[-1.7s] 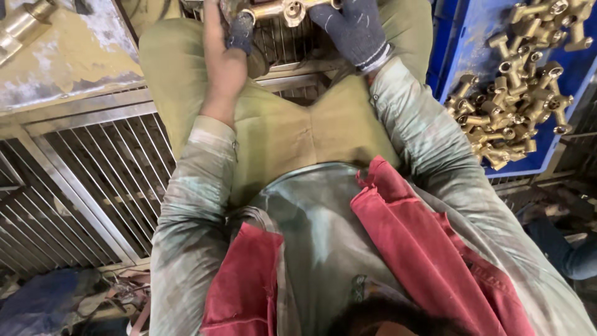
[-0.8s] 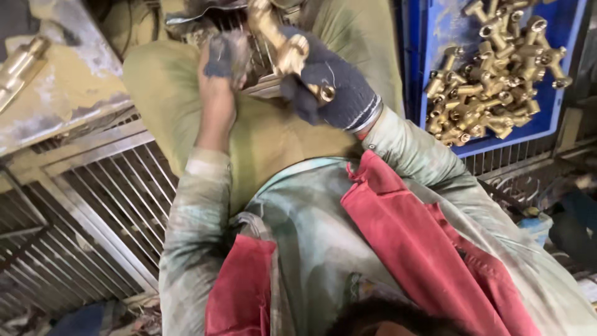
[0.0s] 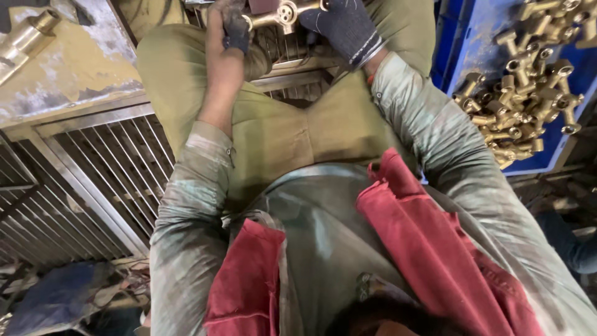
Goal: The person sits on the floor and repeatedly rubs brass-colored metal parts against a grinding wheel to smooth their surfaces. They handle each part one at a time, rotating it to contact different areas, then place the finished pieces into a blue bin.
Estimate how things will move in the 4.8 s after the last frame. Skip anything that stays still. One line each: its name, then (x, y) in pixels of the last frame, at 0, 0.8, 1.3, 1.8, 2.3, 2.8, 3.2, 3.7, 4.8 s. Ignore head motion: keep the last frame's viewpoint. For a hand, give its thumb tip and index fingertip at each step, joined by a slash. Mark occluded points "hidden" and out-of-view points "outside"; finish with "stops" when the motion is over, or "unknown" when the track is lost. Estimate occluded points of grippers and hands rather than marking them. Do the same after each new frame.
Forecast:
brass faucet body: (286, 14) (289, 9) (289, 16) (291, 35) (294, 80) (287, 15) (295, 11) (286, 0) (288, 0)
left hand: (236, 38)/(229, 0) (234, 37)/outside (240, 34)/(239, 8) (231, 39)/(221, 13) (232, 71)/(248, 64) (255, 1)/outside (262, 8)/(263, 6) (248, 4)/outside (246, 3)/outside
right hand: (305, 33)/(307, 21) (309, 12)/outside (306, 15)/(312, 18) (339, 51)/(324, 38) (340, 79)/(330, 65) (318, 46)/(326, 5) (327, 16)/outside outside outside

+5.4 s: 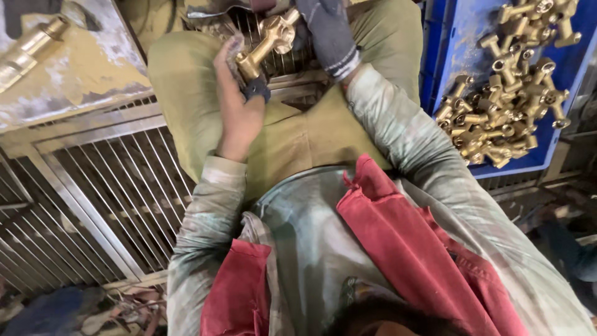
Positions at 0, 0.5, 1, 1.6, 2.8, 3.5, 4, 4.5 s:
brass faucet body: (277, 33) (261, 46) (273, 33) (290, 39) (288, 94) (282, 43) (281, 37) (276, 25)
left hand: (258, 83)/(233, 36) (241, 70)/(225, 45) (236, 53)/(231, 32) (230, 60)/(221, 35) (251, 50)/(257, 37) (252, 37)/(251, 23) (251, 42)/(248, 33) (240, 32)/(227, 7)
right hand: (305, 14)/outside (279, 37)/(269, 26) (298, 24)/(300, 29) (322, 37)/(321, 18) (307, 97)/(281, 68) (306, 61)/(313, 29) (311, 29)/(313, 24) (316, 26)/outside

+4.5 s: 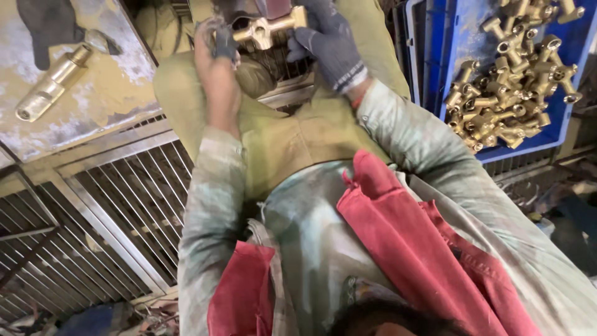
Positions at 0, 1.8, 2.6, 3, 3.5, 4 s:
brass faucet body: (262, 32) (246, 53) (261, 32) (259, 41) stops
left hand: (228, 41)/(214, 18) (242, 89)/(218, 65) (228, 49)/(221, 36) (224, 75)/(194, 41) (209, 68)/(189, 40) (221, 58)/(210, 35)
right hand: (300, 29)/outside (262, 29)/(253, 20) (287, 29)/(288, 26) (290, 20)/(290, 22) (288, 42)/(289, 28) (277, 38)/(279, 41)

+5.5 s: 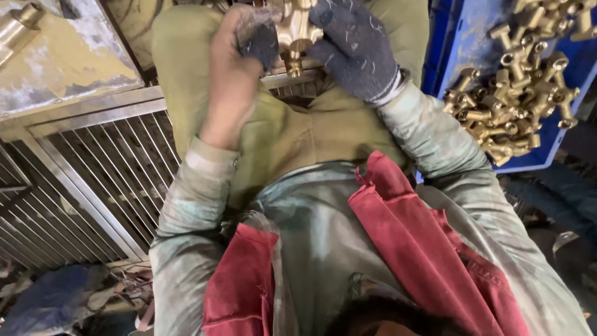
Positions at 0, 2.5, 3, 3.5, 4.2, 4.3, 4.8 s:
brass faucet body: hidden hidden (422, 11) (298, 65) (307, 57) (306, 50) (274, 30)
left hand: (258, 57)/(264, 16) (146, 73)/(140, 62) (189, 45)/(205, 37) (243, 49)/(253, 50) (274, 79)/(286, 42) (272, 63)/(277, 30) (250, 41)/(251, 26)

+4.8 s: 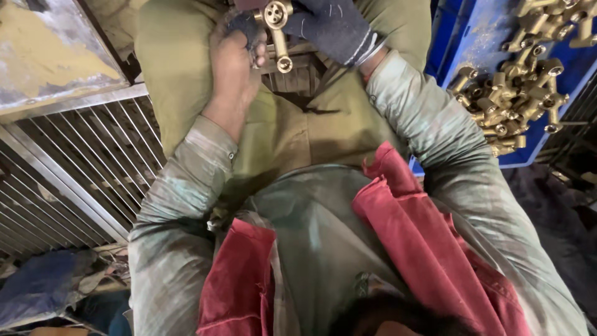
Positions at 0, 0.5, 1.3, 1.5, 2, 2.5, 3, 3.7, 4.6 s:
brass faucet body: (276, 19) (276, 8) outside outside outside outside outside outside outside
left hand: (249, 28)/(251, 12) (255, 18)/outside outside outside (250, 25)/(242, 2) (242, 10)/outside outside (222, 2)/(230, 0) outside
right hand: (286, 25)/(285, 9) outside/(286, 11) outside outside outside outside (301, 11)/outside outside outside

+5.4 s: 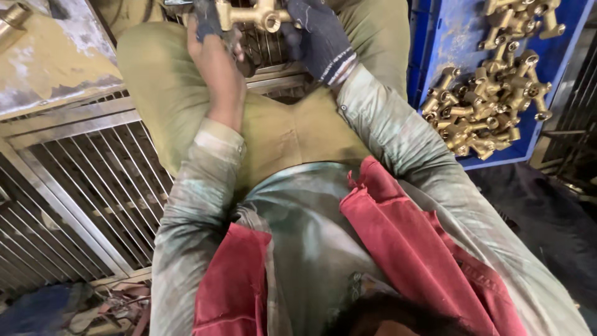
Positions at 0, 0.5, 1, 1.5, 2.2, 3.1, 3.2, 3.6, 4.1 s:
brass faucet body: (266, 16) (267, 17) (268, 22) (277, 15) (269, 23) (260, 31) (271, 29) (272, 12) (263, 18)
left hand: (212, 25)/(207, 6) (220, 32)/(210, 11) (224, 39)/(223, 28) (261, 4)/(271, 0) (205, 16)/(213, 14) (253, 45)/(238, 26) (254, 39)/(234, 22) (230, 28)/(229, 19) (240, 14)/(256, 20)
right hand: (296, 3)/(294, 12) (287, 20)/(287, 22) (292, 21)/(289, 22) (295, 25)/(300, 19) (324, 28)/(319, 7) (283, 7)/(265, 15) (302, 9)/(285, 18) outside/(306, 11) (268, 32)/(273, 13)

